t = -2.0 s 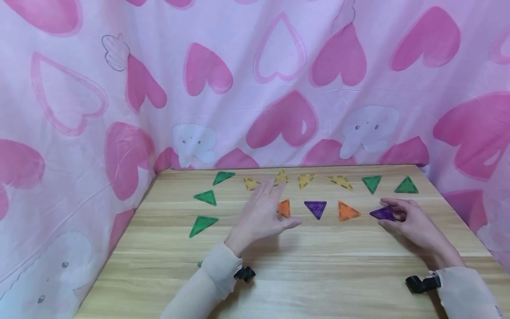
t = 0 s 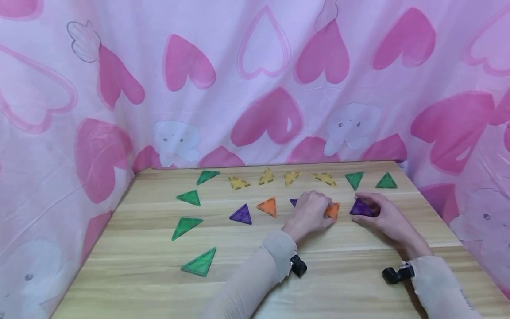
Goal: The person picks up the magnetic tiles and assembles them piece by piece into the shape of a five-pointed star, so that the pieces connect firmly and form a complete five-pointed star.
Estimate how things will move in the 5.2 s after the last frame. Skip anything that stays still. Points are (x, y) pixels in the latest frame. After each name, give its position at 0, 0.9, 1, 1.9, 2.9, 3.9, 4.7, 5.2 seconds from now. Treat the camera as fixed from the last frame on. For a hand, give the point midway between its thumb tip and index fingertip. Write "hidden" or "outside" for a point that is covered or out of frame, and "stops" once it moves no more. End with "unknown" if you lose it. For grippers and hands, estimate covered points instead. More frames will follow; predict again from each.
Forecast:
purple triangle tile: (360, 208) (356, 210) (355, 211) (353, 212) (348, 205) (347, 206) (343, 206) (341, 206)
orange triangle tile: (333, 211) (337, 210) (338, 210) (341, 210) (334, 203) (333, 203) (329, 202) (328, 202)
purple triangle tile: (294, 202) (294, 202) (294, 202) (294, 202) (300, 207) (310, 210) (316, 210) (317, 210)
left hand: (334, 218) (337, 215) (338, 215) (340, 213) (303, 204) (309, 211) (314, 212) (316, 213)
right hand: (357, 206) (349, 208) (349, 208) (346, 210) (340, 203) (340, 205) (337, 203) (335, 204)

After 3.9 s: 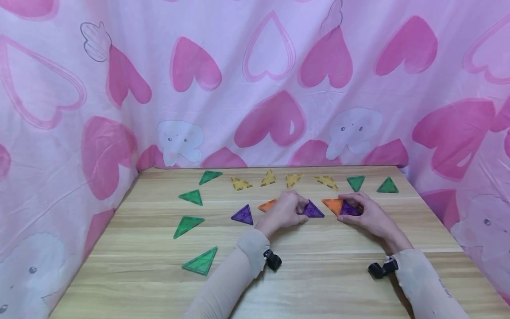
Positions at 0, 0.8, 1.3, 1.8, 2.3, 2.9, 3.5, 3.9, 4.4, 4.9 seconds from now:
orange triangle tile: (267, 206) (267, 206) (267, 206) (267, 206) (267, 206) (268, 208) (270, 209) (273, 210) (277, 210) (284, 216)
left hand: (311, 213) (315, 214) (317, 215) (319, 215) (319, 216) (291, 203) (273, 209) (281, 213) (278, 213) (284, 220)
right hand: (341, 208) (338, 206) (337, 207) (333, 209) (332, 211) (337, 206) (347, 201) (347, 201) (352, 202) (350, 206)

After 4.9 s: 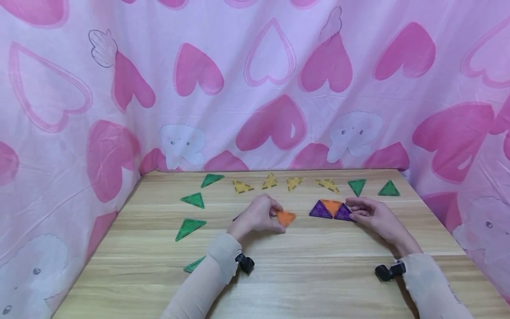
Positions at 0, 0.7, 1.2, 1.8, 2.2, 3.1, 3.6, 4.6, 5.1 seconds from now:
orange triangle tile: (285, 218) (306, 226) (326, 233) (341, 232) (341, 229) stops
left hand: (285, 222) (307, 231) (327, 238) (343, 237) (343, 235) (346, 232) (319, 209) (244, 208) (250, 219)

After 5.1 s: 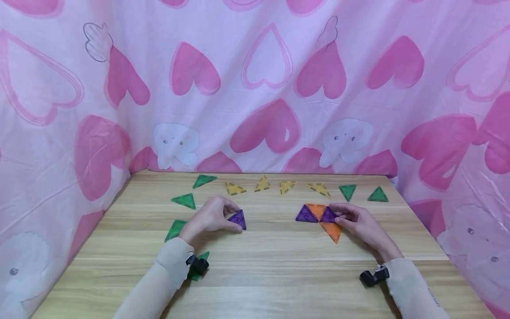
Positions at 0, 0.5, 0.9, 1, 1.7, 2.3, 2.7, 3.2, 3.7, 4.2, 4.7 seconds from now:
purple triangle tile: (329, 216) (329, 216) (329, 217) (328, 217) (320, 215) (308, 216) (307, 217) (304, 219) stops
orange triangle tile: (317, 210) (317, 210) (315, 210) (315, 211) (308, 209) (295, 211) (295, 210) (291, 214) stops
purple triangle tile: (306, 214) (306, 215) (305, 215) (304, 215) (297, 215) (284, 215) (283, 217) (280, 220) stops
orange triangle tile: (333, 230) (333, 230) (331, 231) (331, 232) (322, 229) (309, 231) stops
purple triangle tile: (238, 219) (239, 218) (245, 220) (248, 220) (272, 229) (282, 231) (286, 230) (284, 234) (280, 229) stops
left hand: (242, 221) (247, 223) (249, 224) (250, 225) (273, 229) (281, 227) (286, 228) (281, 224) stops
right hand: (336, 214) (335, 215) (332, 220) (332, 219) (323, 218) (311, 218) (310, 219) (308, 221) (330, 207) (376, 195) (391, 194)

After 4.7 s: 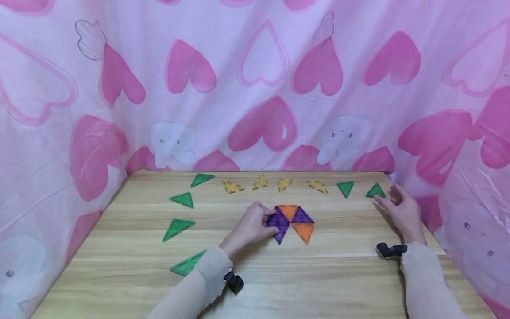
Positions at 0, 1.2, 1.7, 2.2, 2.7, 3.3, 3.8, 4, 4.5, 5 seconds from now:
green triangle tile: (375, 191) (375, 192) (375, 192) (375, 192) (375, 191) (373, 191) (372, 192) (372, 192) (371, 192) (364, 194)
left hand: (278, 223) (321, 190) (339, 182) (351, 191) (353, 191) (348, 195) (346, 190) (347, 186) (345, 190) (346, 191)
right hand: (388, 191) (378, 191) (379, 191) (379, 191) (378, 191) (376, 191) (375, 191) (375, 191) (374, 192) (365, 193)

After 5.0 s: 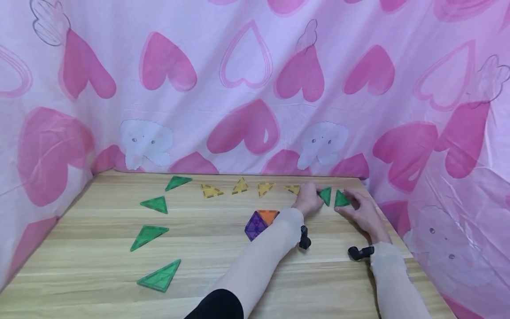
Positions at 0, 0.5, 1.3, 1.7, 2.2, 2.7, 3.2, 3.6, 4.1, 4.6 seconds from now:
yellow triangle tile: (293, 190) (293, 190) (293, 190) (293, 190) (293, 190) (293, 190) (296, 193) (294, 195) (289, 197) (284, 198)
left hand: (324, 196) (324, 197) (316, 183) (285, 178) (264, 185) (267, 190) (264, 195) (265, 199) (265, 197) (268, 196)
right hand: (342, 199) (337, 199) (337, 199) (338, 198) (342, 187) (303, 185) (299, 191) (298, 195) (294, 196) (287, 198)

